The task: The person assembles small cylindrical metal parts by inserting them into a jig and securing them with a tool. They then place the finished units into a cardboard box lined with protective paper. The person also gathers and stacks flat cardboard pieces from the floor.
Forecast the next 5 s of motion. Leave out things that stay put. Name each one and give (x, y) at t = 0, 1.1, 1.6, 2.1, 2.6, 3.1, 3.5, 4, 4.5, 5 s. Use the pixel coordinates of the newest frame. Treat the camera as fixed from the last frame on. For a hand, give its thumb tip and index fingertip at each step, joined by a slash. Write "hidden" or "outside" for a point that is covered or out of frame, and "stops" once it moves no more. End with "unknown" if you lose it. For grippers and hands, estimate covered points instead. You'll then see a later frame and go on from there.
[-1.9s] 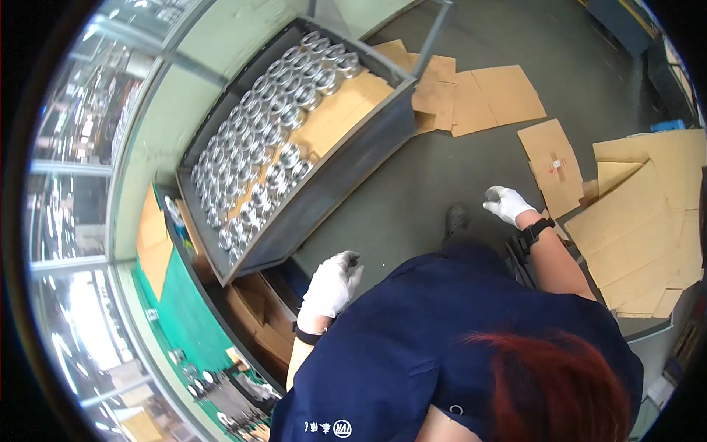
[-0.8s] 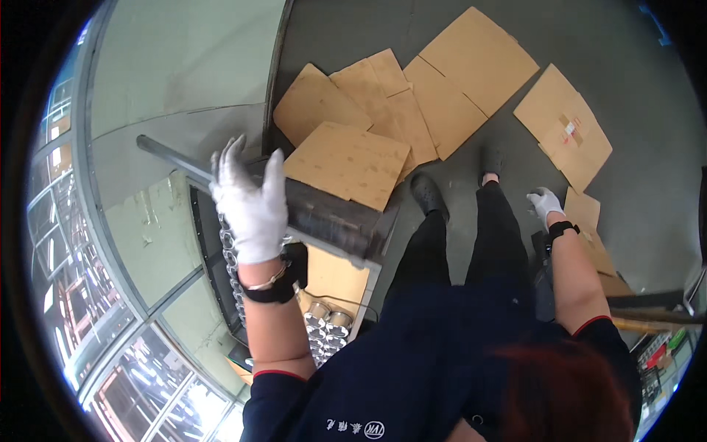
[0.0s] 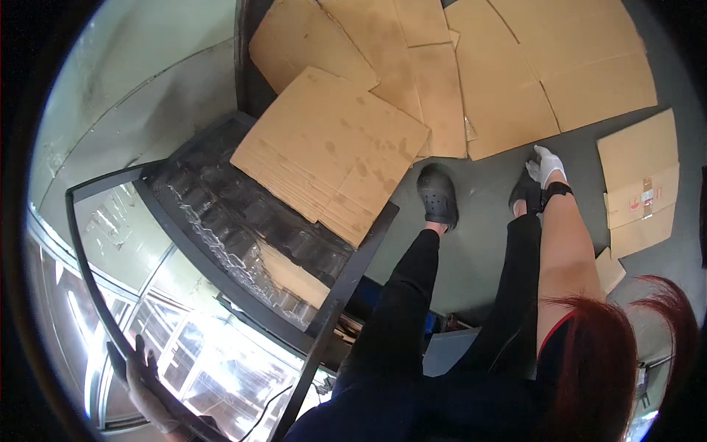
large creased cardboard sheet: (541, 66) (547, 79) (589, 355) hidden (136, 433) (203, 389) (249, 338) (253, 325) (256, 316) (255, 317)
left hand: (125, 356)/(113, 341) (115, 353)/(109, 336) (119, 332)/(105, 309) unknown
right hand: (535, 145)/(537, 151) (536, 150)/(538, 149) (646, 393)/(651, 365) unknown

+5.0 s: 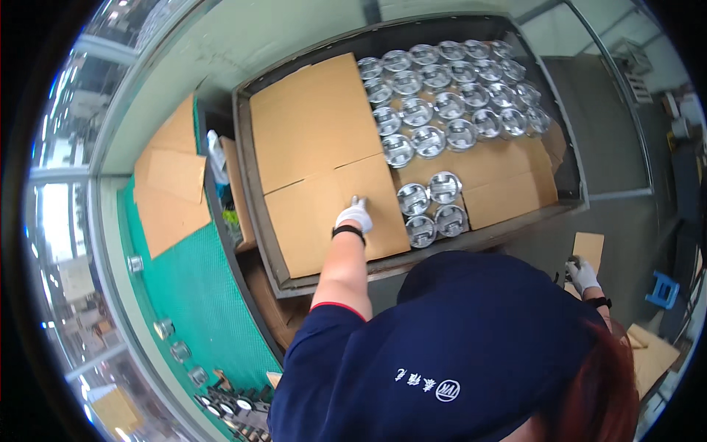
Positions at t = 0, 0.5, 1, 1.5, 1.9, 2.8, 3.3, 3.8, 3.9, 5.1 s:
large creased cardboard sheet: (326, 171) (385, 130) stops
stained cardboard sheet: (538, 146) (538, 146) (538, 146) (538, 146) (538, 146) (538, 146) (538, 146) (538, 146) (538, 146) (598, 151)
left hand: (361, 220)/(362, 201) (403, 248)/(395, 239) (466, 241)/(459, 229) (477, 219)/(475, 206) (489, 217)/(487, 207) (574, 231)/(569, 218) (623, 151)/(620, 143) (654, 178)/(650, 170) (629, 180)/(622, 175) (575, 173)/(573, 171)
right hand: (567, 265)/(568, 261) (567, 299)/(568, 298) (565, 304)/(561, 305) (552, 321)/(549, 322) (540, 348)/(538, 349) (606, 277)/(601, 275) (618, 246)/(615, 247) (619, 211)/(615, 213) (623, 197)/(620, 198) (607, 173)/(605, 176)

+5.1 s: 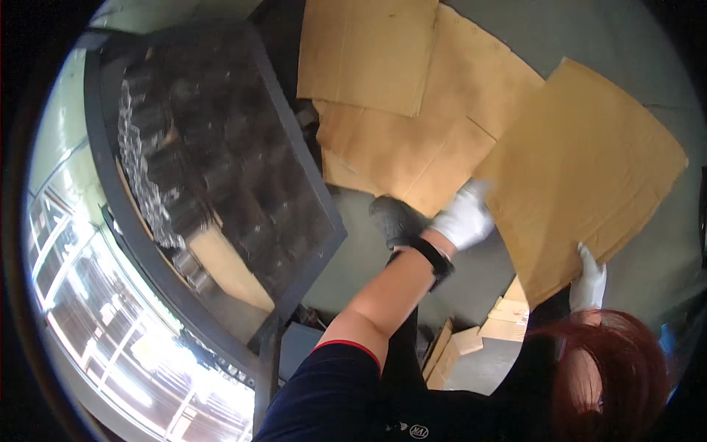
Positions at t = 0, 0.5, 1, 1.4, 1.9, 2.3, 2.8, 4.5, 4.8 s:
stained cardboard sheet: (580, 177) (597, 157) (591, 188) hidden hidden hidden hidden hidden hidden
rounded-corner cardboard sheet: (367, 50) (379, 25) (521, 80) (573, 161) (575, 162) (593, 153) (690, 234) hidden hidden
stack of flat cardboard sheets: (442, 133) (442, 133) (442, 133) (442, 133) (421, 127) (412, 121) (411, 62) outside outside
left hand: (485, 206)/(488, 195) (400, 105)/(403, 110) (502, 193)/(504, 180) (465, 185)/(465, 189) (387, 173)/(395, 182) (394, 162)/(405, 160) (414, 123)/(412, 134) outside outside
right hand: (586, 245)/(586, 237) (605, 237)/(605, 229) (628, 254)/(632, 244) (628, 234)/(621, 231) (633, 227)/(626, 221) (649, 224)/(639, 216) (685, 301)/(678, 297) (150, 360)/(163, 344) (172, 367)/(185, 354)

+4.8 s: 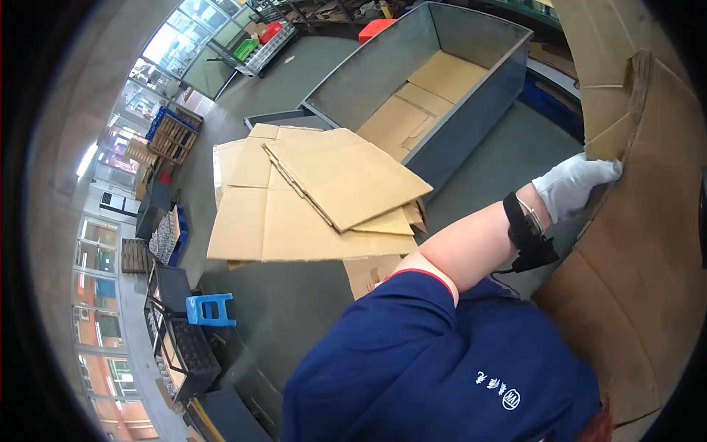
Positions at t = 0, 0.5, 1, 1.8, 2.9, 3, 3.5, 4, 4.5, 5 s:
rounded-corner cardboard sheet: hidden hidden hidden (670, 210) (690, 254) (656, 196) stops
stack of flat cardboard sheets: (641, 232) (608, 148) (551, 83) (558, 45) (620, 61) (631, 62) (667, 102) (640, 90) (618, 56) (605, 70)
notched cardboard sheet: hidden hidden hidden hidden hidden hidden (617, 117) (672, 170) (681, 259) (670, 246)
left hand: (619, 158)/(635, 160) (560, 71)/(573, 75) (484, 77)/(489, 71) (451, 64)/(460, 63) (482, 43)/(487, 47) (489, 38)/(493, 43) (557, 46)/(558, 51) (567, 64)/(568, 62) (505, 31)/(511, 35) (536, 64)/(537, 62)
right hand: (635, 330)/(632, 306) (642, 261)/(632, 239) (670, 238)/(657, 206) (692, 306)/(692, 304) unknown

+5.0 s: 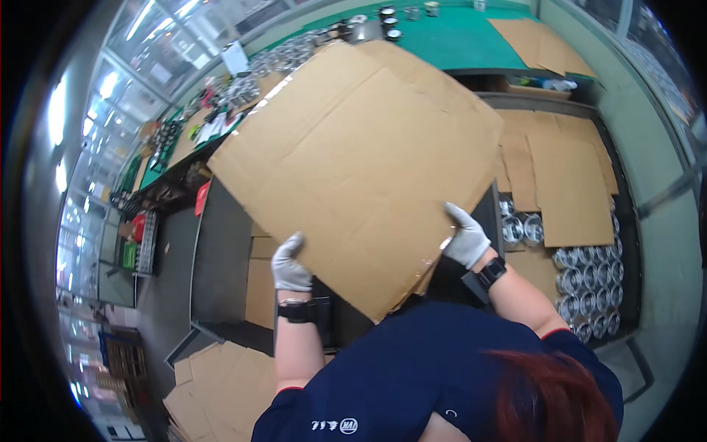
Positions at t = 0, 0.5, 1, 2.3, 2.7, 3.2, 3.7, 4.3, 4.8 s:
stack of flat cardboard sheets: (359, 177) (388, 220) (393, 183) (415, 118) hidden hidden hidden hidden hidden
left hand: (296, 237)/(301, 222) (334, 241)/(340, 234) (322, 229)/(336, 230) (308, 246)/(312, 253) (327, 245)/(329, 259) (404, 300)/(408, 312) (243, 252)/(247, 255) (344, 404)/(343, 404) (419, 378)/(421, 373)
right hand: (449, 207)/(430, 204) (453, 218)/(445, 212) (440, 189)/(434, 188) (438, 109)/(440, 106) (405, 139)/(407, 146) (395, 149)/(400, 149) (368, 176)/(366, 177) (339, 244)/(340, 243) (358, 346)/(352, 343)

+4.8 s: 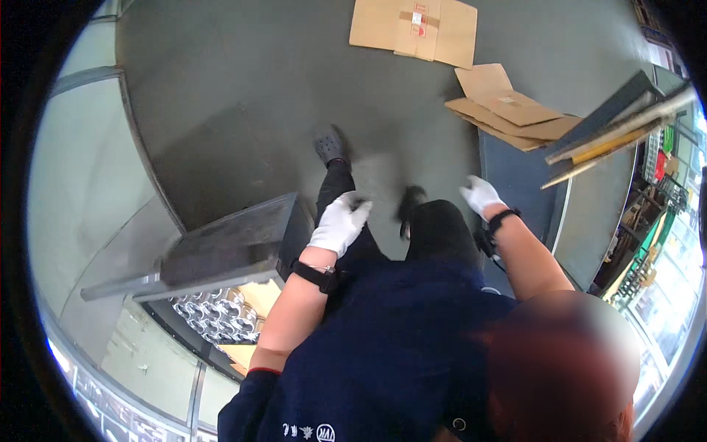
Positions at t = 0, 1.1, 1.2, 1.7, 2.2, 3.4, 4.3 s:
bunch of flattened cardboard boxes: (508, 110) (496, 104) (494, 102) (414, 99) (398, 110) (323, 111) (331, 118)
left hand: (366, 205)/(364, 201) (397, 184)/(398, 186) (397, 185)/(399, 186) (416, 146)/(425, 153) (419, 143)/(422, 146) (311, 156)/(310, 156) (310, 160)/(310, 159)
right hand: (459, 188)/(465, 179) (507, 133)/(507, 116) (506, 128)/(506, 114) (450, 129)/(443, 120) (421, 117)/(430, 108) (352, 88)/(356, 86) (411, 44)/(407, 51)

